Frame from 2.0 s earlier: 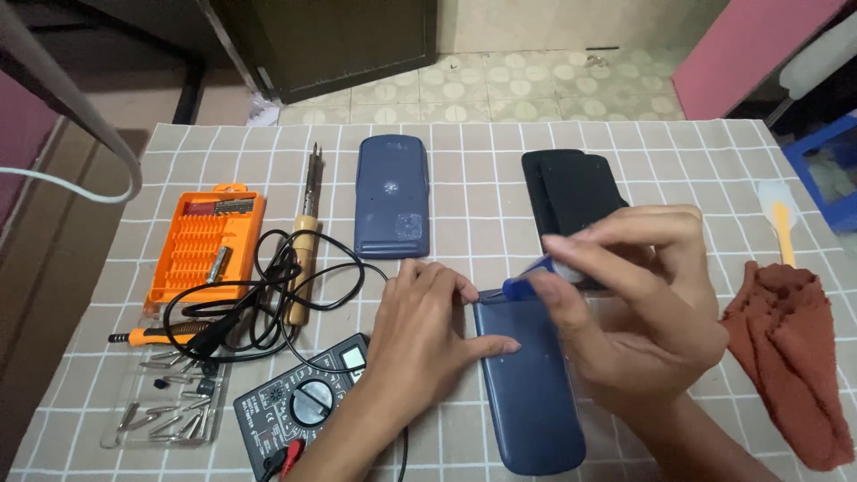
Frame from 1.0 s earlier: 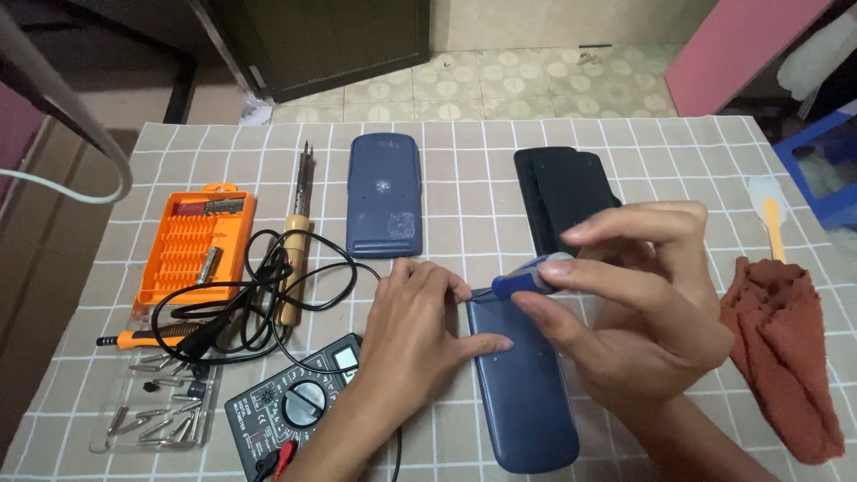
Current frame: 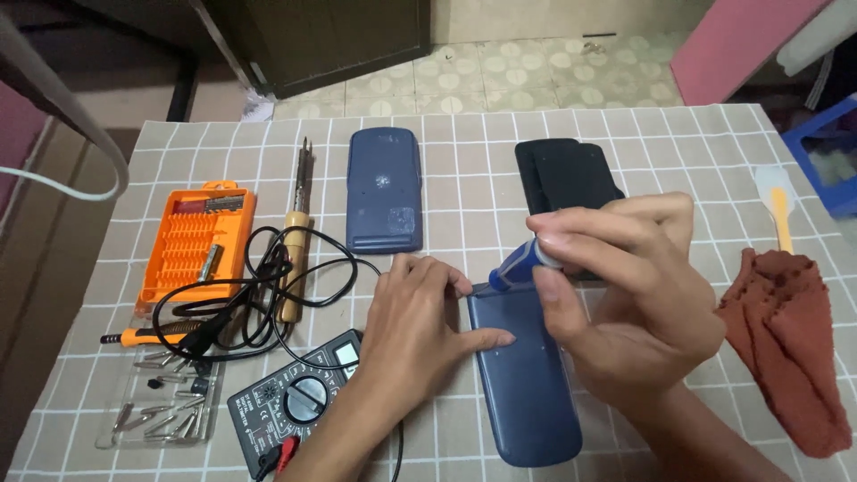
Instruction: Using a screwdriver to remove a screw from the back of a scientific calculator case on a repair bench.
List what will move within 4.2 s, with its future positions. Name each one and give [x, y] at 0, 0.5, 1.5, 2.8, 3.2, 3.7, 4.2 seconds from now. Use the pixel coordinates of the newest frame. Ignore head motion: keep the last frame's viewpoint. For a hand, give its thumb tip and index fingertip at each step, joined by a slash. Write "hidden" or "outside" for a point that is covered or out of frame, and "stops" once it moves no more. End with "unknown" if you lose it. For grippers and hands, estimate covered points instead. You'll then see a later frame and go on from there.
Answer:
right hand: [534, 266]/[548, 243] [551, 261]/[553, 257] [559, 256]/[554, 256] [534, 261]/[550, 228] [537, 243]/[559, 215] [526, 266]/[544, 241] [557, 260]/[551, 230]

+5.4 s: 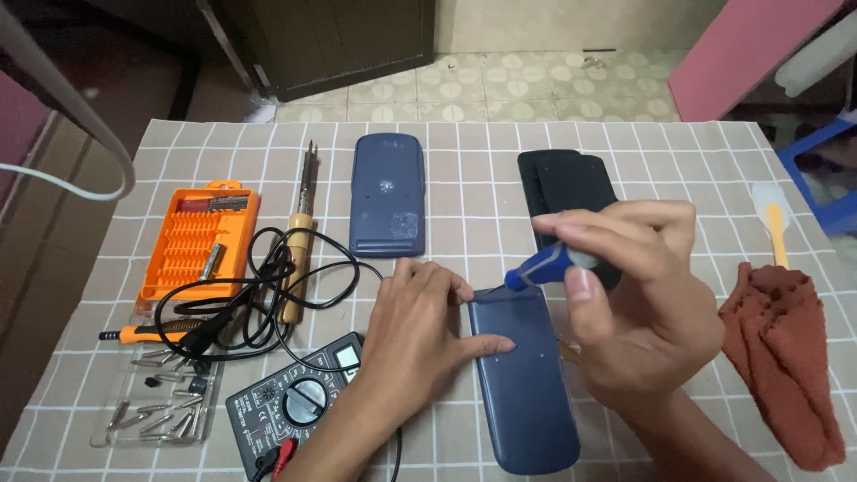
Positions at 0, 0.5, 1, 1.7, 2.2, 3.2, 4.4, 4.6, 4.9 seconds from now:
right hand: [572, 261]/[563, 232] [583, 254]/[561, 234] [572, 256]/[558, 227] [570, 252]/[551, 227] [560, 255]/[560, 214] [540, 254]/[561, 227] [594, 244]/[574, 198] [576, 259]/[556, 218] [556, 240]/[581, 196]

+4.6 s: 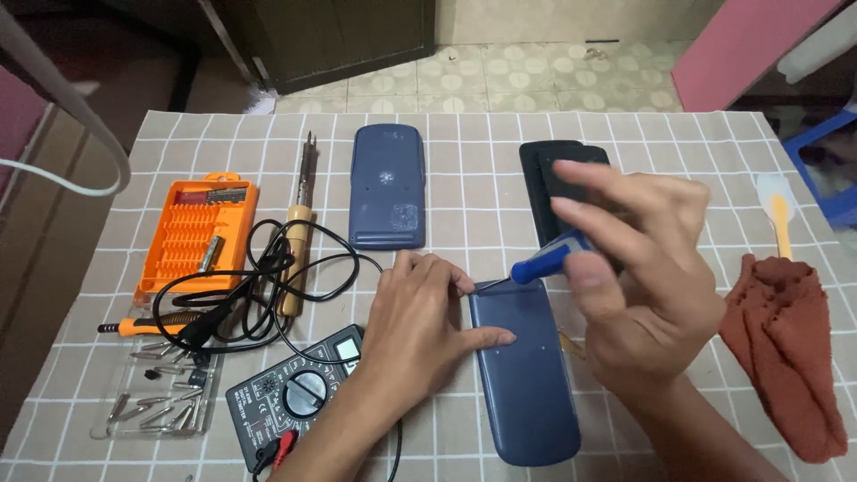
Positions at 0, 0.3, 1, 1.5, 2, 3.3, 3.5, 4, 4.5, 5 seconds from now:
right hand: [579, 249]/[559, 207] [558, 230]/[584, 185] [573, 233]/[570, 203] [563, 228]/[573, 199] [552, 237]/[563, 219] [569, 230]/[570, 204] [558, 251]/[562, 214] [565, 250]/[562, 213] [571, 238]/[566, 207] [554, 228]/[573, 195]

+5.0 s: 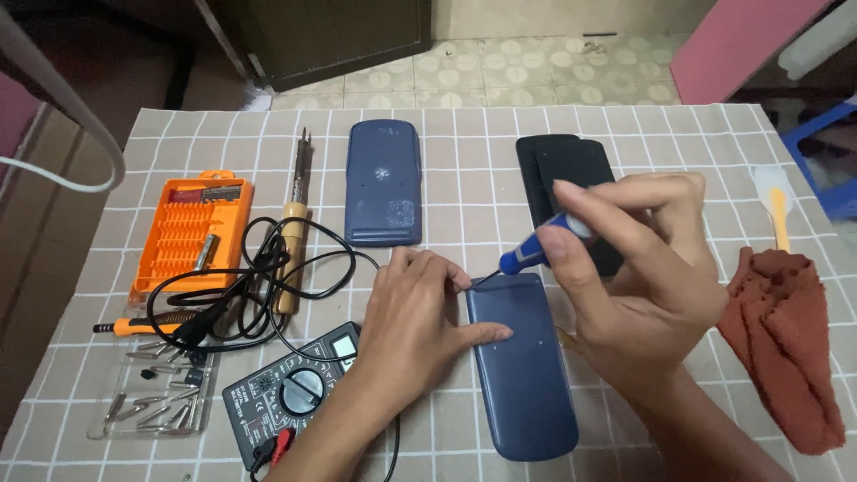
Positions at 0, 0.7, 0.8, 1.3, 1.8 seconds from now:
right hand: [549, 223]/[568, 190] [547, 226]/[562, 193] [567, 227]/[562, 187] [546, 226]/[559, 197] [536, 233]/[558, 202]

